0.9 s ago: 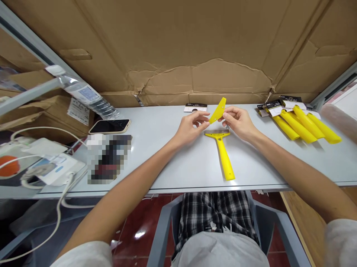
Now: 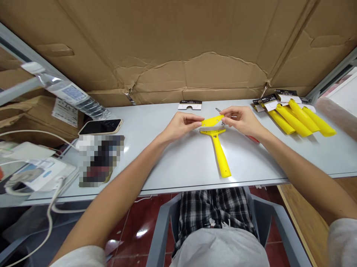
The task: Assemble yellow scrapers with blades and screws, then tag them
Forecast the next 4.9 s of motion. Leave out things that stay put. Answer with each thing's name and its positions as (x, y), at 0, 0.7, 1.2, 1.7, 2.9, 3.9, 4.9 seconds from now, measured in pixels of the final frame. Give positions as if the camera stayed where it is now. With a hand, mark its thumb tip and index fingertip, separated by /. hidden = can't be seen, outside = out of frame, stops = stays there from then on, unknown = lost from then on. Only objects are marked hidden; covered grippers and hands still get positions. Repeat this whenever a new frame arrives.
yellow blade clamp plate: (212, 121) (212, 127) (212, 129) stops
left hand: (205, 125)/(205, 121) (204, 130)/(205, 125) (202, 130)/(205, 128) (203, 132)/(206, 128) (203, 132)/(205, 132) (204, 131)/(205, 133) (200, 131)/(200, 125)
right hand: (219, 121)/(218, 116) (222, 127)/(221, 125) (222, 128)/(220, 126) (222, 130)/(220, 127) (221, 133)/(218, 134) (222, 133)/(218, 133) (235, 137)/(227, 136)

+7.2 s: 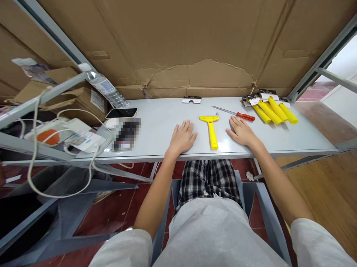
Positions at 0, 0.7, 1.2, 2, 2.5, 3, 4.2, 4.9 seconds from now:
small metal screw: hidden hidden hidden hidden (218, 115) (217, 114) (203, 117) (203, 117)
left hand: (196, 133)/(193, 124) (196, 133)/(193, 124) (196, 133)/(193, 124) (191, 122)/(190, 126) (197, 115)/(198, 115) (199, 120)/(201, 116) stops
right hand: (227, 130)/(230, 120) (227, 130)/(229, 120) (227, 130)/(229, 120) (227, 118)/(226, 120) (219, 113)/(221, 115) (219, 114)/(219, 115) (204, 117)/(204, 119) (209, 114)/(204, 118)

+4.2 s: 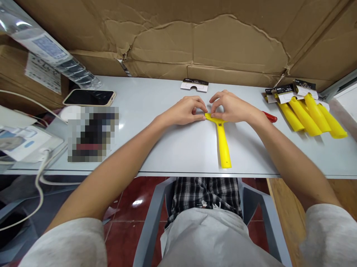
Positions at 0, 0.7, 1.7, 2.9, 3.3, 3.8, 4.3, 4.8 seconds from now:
yellow blade clamp plate: (216, 119) (216, 119) (216, 119) (216, 119) (216, 119) (220, 118) (224, 119) (224, 118)
left hand: (206, 119)/(208, 115) (207, 119)/(211, 115) (208, 120)/(212, 117) (207, 118)/(212, 116) (205, 119)/(212, 112) (236, 142)/(226, 121) (228, 135)/(218, 120) (230, 128)/(216, 118)
right hand: (212, 115)/(212, 117) (220, 111)/(212, 115) (224, 110)/(214, 115) (225, 115)/(218, 118) (233, 105)/(225, 110) (254, 131)/(245, 129) (254, 135)/(246, 133) (250, 138)/(243, 135)

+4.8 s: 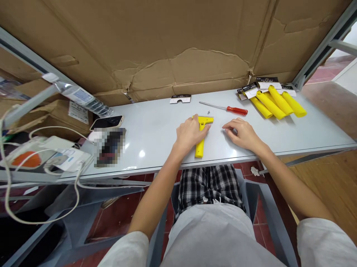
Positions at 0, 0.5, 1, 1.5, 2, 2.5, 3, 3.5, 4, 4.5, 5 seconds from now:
yellow scraper handle with blade: (200, 137) (194, 138) (191, 139) (191, 139) (191, 140) (182, 128) (177, 129) (175, 130) (176, 130) (176, 131) (177, 133)
yellow blade clamp plate: (204, 119) (202, 122) (200, 121) (200, 121) (200, 122) (194, 105) (190, 109) stops
small metal screw: (209, 112) (209, 112) (209, 112) (209, 112) (209, 112) (209, 112) (209, 112) (209, 112) (206, 114) (199, 116) (197, 117)
left hand: (208, 126)/(198, 120) (199, 129)/(196, 127) (198, 129)/(195, 128) (198, 129)/(196, 128) (198, 130)/(196, 128) (192, 119)/(192, 119) (188, 119)/(186, 120) (186, 119)/(185, 122) (187, 120)/(185, 123) (188, 122)/(187, 124) (189, 123)/(187, 126)
right hand: (226, 130)/(223, 130) (226, 132)/(223, 131) (219, 125)/(217, 123) (201, 121)/(203, 119) (201, 116)/(204, 118) (204, 102)/(208, 108) (211, 111)/(207, 112) (212, 112)/(209, 114) (209, 114)/(209, 116) (201, 115)/(202, 118) (201, 116)/(201, 120)

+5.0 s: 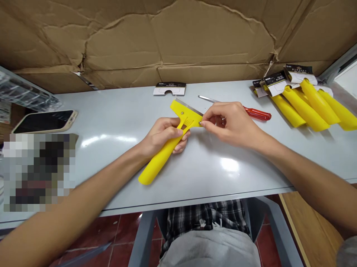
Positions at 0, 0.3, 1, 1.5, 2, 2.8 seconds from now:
right hand: (205, 122)/(204, 127) (205, 124)/(204, 128) (204, 122)/(204, 125) (214, 115)/(206, 117) (208, 117)/(203, 118) (237, 111)/(238, 101)

